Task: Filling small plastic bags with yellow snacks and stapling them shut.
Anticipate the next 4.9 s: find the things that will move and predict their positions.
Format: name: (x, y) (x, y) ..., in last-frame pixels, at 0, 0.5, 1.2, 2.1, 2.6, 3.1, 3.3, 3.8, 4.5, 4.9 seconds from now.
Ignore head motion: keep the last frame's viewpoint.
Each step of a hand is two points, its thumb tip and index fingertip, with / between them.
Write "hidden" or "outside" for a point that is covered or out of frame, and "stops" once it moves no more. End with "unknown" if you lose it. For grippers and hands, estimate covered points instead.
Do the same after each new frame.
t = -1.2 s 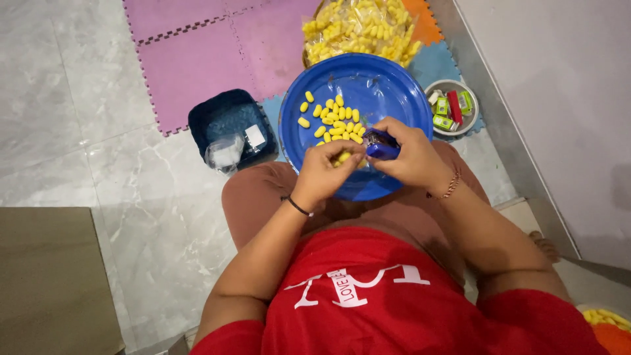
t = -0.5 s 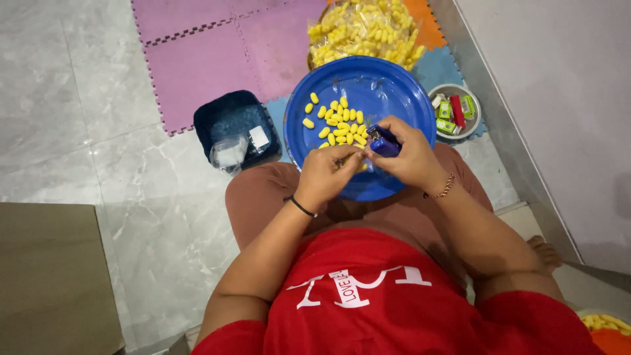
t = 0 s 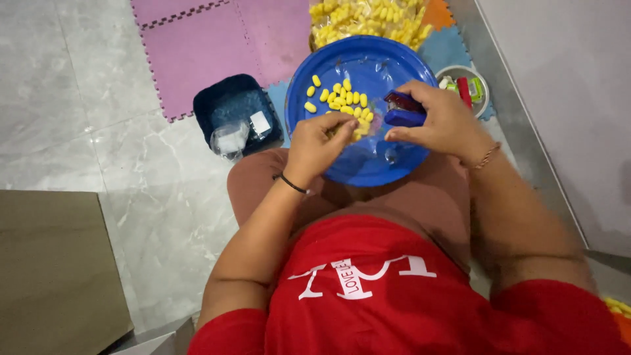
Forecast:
blue stapler: (403, 111) (397, 139) (391, 142) (382, 143) (380, 144) (388, 129) (376, 143) (355, 155) stops
small clear bag of yellow snacks: (353, 129) (355, 134) (353, 134) (355, 140) (352, 154) (339, 149) (314, 137) (325, 127) (350, 138) (353, 135)
left hand: (351, 126)/(356, 120) (356, 129)/(364, 121) (359, 130)/(364, 124) (372, 155)/(372, 123) (370, 165)/(369, 141) (335, 156)/(342, 141) (320, 141)/(315, 123) (325, 128)/(312, 108) (342, 147)/(333, 131) (363, 162)/(346, 120)
right hand: (386, 138)/(395, 98) (382, 148)/(383, 113) (385, 149)/(382, 117) (385, 154)/(388, 128) (381, 164)/(384, 143) (368, 166)/(370, 136) (355, 174)/(352, 142) (345, 189)/(345, 151) (345, 155)/(351, 145) (338, 158)/(357, 140)

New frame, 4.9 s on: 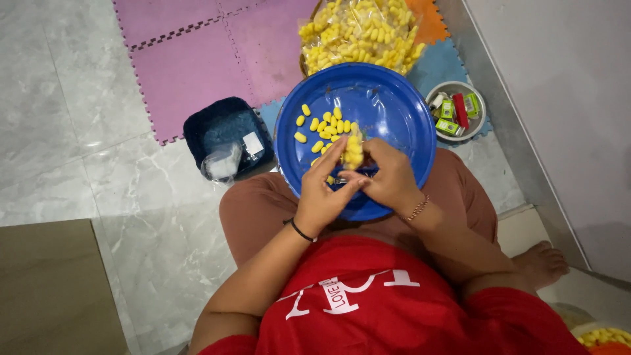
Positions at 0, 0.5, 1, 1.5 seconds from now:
small clear bag of yellow snacks: (352, 151) (348, 153) (366, 156) (389, 7)
left hand: (363, 177)/(345, 137) (348, 166)/(344, 157) (342, 175)/(327, 144) (277, 170)/(261, 148)
right hand: (338, 174)/(356, 156) (351, 167)/(360, 153) (374, 163)/(381, 148) (398, 23)/(412, 18)

